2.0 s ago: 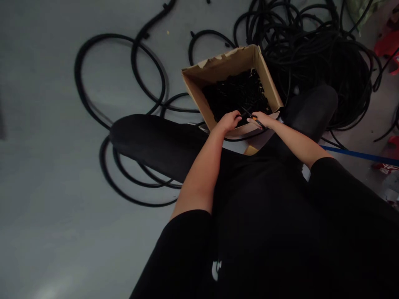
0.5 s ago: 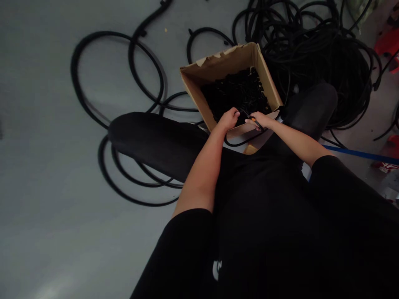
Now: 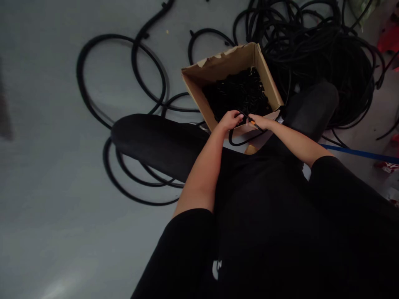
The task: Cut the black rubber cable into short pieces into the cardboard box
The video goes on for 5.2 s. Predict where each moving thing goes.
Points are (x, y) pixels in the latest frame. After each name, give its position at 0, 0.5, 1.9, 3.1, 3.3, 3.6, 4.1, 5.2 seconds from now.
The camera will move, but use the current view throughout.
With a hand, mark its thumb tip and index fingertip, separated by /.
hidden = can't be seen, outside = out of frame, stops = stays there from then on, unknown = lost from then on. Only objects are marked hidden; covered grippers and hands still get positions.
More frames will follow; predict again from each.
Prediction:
orange and black scissors: (251, 122) hidden (251, 119) (252, 117) (252, 116) (253, 110) (251, 115) (252, 116)
left hand: (242, 116)/(242, 119) (239, 113)/(241, 113) (243, 116)/(239, 113) (237, 108)/(236, 110) (241, 111)/(240, 115) (250, 120)/(247, 121) (240, 107)/(237, 112) (234, 106)/(232, 110)

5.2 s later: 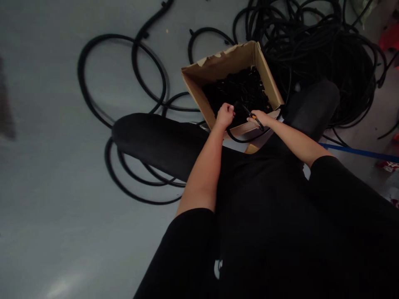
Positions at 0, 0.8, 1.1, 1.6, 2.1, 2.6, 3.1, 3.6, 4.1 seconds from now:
left hand: (235, 105)/(233, 109) (244, 113)/(239, 112) (241, 114)/(240, 114) (239, 111)/(239, 114) (245, 116)/(244, 119) (242, 112)/(240, 111) (246, 120)/(243, 118) (243, 116)/(242, 116) (242, 113)/(241, 114)

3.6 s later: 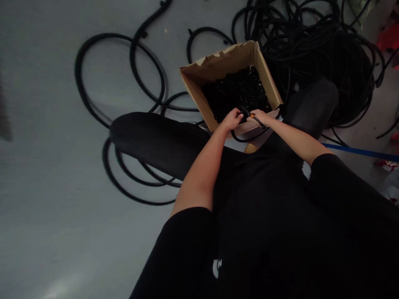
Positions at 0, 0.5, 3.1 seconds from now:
orange and black scissors: (251, 115) (251, 116) (244, 119)

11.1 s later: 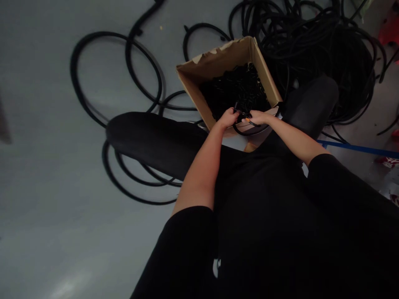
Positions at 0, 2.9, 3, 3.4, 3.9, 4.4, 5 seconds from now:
orange and black scissors: (246, 119) (247, 119) (247, 120) (245, 120) (248, 111) (248, 114) (247, 110)
left hand: (241, 113)/(239, 115) (241, 121)/(241, 119) unknown
right hand: (244, 124)/(248, 122) (244, 124)/(251, 123) (244, 124)/(250, 123) (246, 123)/(249, 120) (247, 115)/(253, 115) (244, 121)/(254, 123) (243, 116)/(249, 117)

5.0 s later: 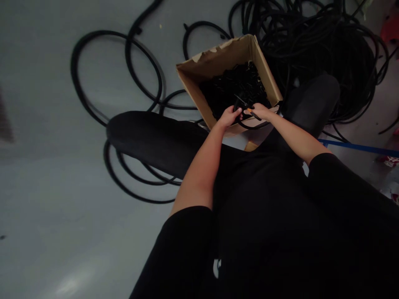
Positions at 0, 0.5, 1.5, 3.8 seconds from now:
orange and black scissors: (247, 109) (246, 112) (248, 111) (247, 117)

